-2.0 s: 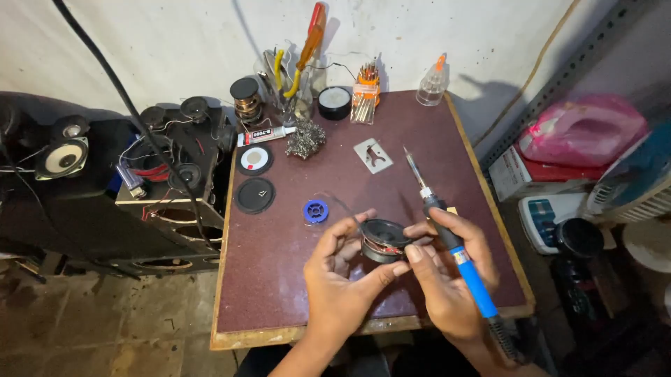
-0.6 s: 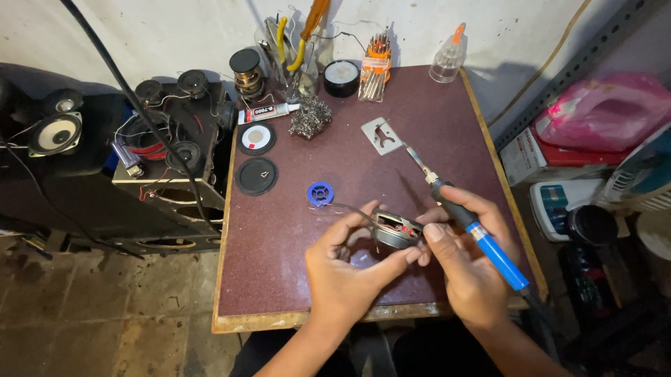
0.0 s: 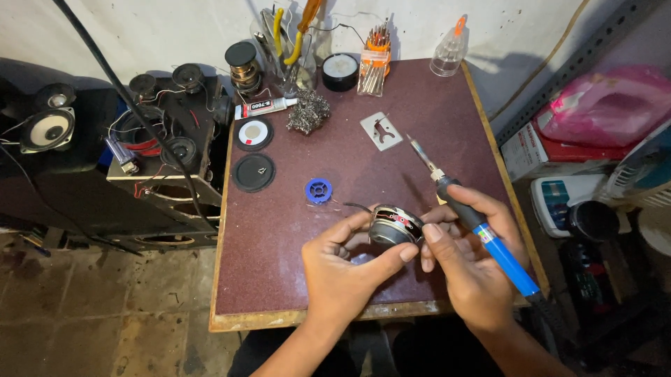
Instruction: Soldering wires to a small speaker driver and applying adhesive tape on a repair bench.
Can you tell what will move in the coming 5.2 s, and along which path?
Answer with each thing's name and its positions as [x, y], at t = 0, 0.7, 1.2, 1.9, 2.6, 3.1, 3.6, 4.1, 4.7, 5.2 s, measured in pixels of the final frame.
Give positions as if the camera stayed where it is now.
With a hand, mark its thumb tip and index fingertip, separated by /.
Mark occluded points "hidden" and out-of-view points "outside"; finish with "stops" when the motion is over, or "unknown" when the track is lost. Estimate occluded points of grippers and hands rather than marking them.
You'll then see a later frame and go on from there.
blue-handled soldering iron: [475, 221] [465, 208] [436, 198] [443, 198] [473, 197] [473, 197] [434, 203] [425, 204] stops
small speaker driver with lead wire: [395, 227] [399, 228] [381, 220] [375, 213] stops
left hand: [412, 247]/[389, 214] [409, 250]/[379, 210] [385, 233]/[364, 208] [369, 234]/[353, 218] [353, 227]/[352, 206] [362, 240]/[351, 229] [360, 237]/[351, 228] [364, 234]/[363, 227] [367, 238]/[367, 237] [370, 222]/[368, 210]
right hand: [430, 229]/[450, 192] [424, 215]/[440, 181] [402, 204]/[410, 177] [410, 202]/[423, 170] [438, 196]/[452, 166] [439, 195]/[450, 168] [393, 223]/[410, 175] [386, 222]/[399, 179] stops

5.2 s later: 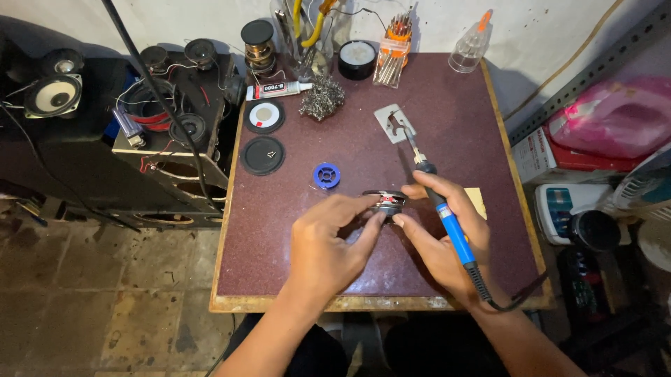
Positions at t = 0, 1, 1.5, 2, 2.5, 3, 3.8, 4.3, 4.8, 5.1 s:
left hand: [382, 214]/[381, 202] [376, 208]/[384, 198] [378, 209]/[382, 199] [383, 204]/[386, 201] [379, 222]/[382, 216] [388, 218]/[387, 216] [377, 215]/[374, 210] [354, 210]/[363, 203] [319, 212]/[345, 168] [328, 192]/[332, 173]

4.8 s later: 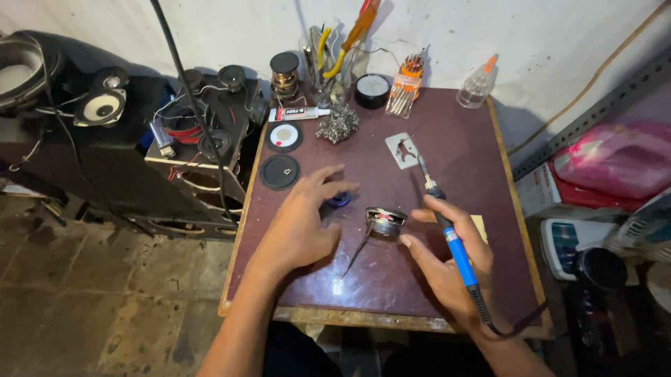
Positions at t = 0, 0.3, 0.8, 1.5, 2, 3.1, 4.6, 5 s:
blue-handled soldering iron: [446, 224] [446, 224] [463, 243] [459, 243] [449, 236] [492, 228] [457, 232] [457, 234]
blue spool of solder wire: [338, 198] [339, 195] [370, 218] [367, 237] [365, 236] [310, 226] [287, 215] [287, 215]
left hand: [330, 227]/[357, 188] [339, 209]/[344, 192] [378, 235]/[374, 217] [378, 246]/[379, 214] [377, 244]/[378, 212] [309, 219]/[320, 210] [377, 235]/[381, 234] [393, 244]/[394, 242]
right hand: [404, 238]/[428, 197] [404, 236]/[425, 197] [414, 251]/[443, 215] [417, 241]/[438, 214] [406, 241]/[428, 211] [460, 238]/[477, 203] [416, 240]/[432, 208] [414, 237]/[432, 212]

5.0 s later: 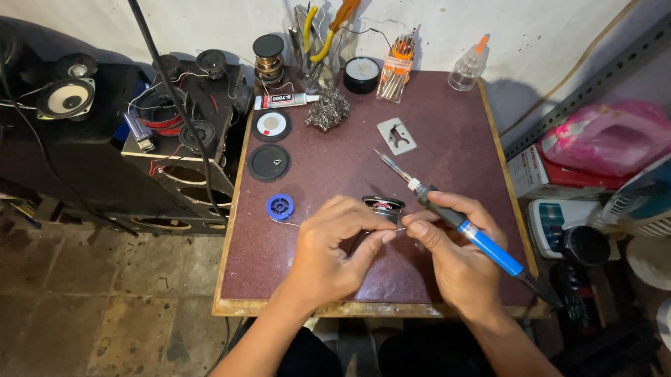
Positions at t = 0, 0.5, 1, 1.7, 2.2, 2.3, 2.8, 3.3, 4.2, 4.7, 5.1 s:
blue-handled soldering iron: [456, 220] [504, 213] [514, 200] [493, 240] [489, 247] [488, 245] [483, 244] [496, 238] [500, 245] [489, 251] [483, 250]
blue spool of solder wire: [280, 206] [269, 197] [268, 195] [268, 195] [268, 195] [268, 195] [268, 195] [268, 195] [285, 193] stops
left hand: [393, 233]/[394, 231] [361, 213]/[363, 217] [363, 217]/[363, 220] [368, 214]/[370, 213] [371, 215]/[373, 213] [373, 217]/[375, 215] [373, 216]/[375, 216] [370, 199]/[369, 196] [377, 211]/[377, 206] [376, 217]/[377, 215] [376, 216]/[379, 213]
right hand: [413, 225]/[430, 198] [507, 219]/[494, 188] [519, 189]/[501, 190] [484, 240]/[477, 220] [477, 250]/[472, 227] [476, 249]/[471, 226] [472, 247]/[464, 224] [490, 240]/[484, 217] [493, 254]/[491, 224] [480, 257]/[475, 230] [471, 255]/[466, 228]

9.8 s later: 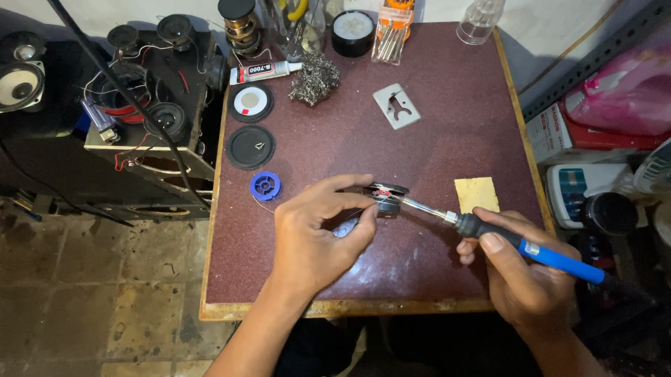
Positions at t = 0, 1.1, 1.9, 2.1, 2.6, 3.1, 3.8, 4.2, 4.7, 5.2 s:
blue-handled soldering iron: [498, 236] [499, 234] [511, 231] [514, 229] [519, 225] [519, 226] [523, 225] [522, 225] [517, 223] [497, 227]
left hand: [374, 208]/[377, 204] [374, 207]/[377, 204] [370, 210]/[373, 203] [368, 207]/[371, 202] [332, 184]/[328, 180] [363, 183]/[362, 168] [386, 225]/[379, 216] [387, 218]/[381, 213] [379, 211]/[375, 210] [378, 214]/[371, 212]
right hand: [485, 239]/[479, 211] [490, 238]/[481, 210] [508, 233]/[494, 206] [510, 231]/[494, 207] [518, 229]/[504, 204] [518, 228]/[505, 203] [521, 226]/[506, 201] [522, 224]/[507, 201] [507, 224]/[500, 194] [472, 225]/[475, 189]

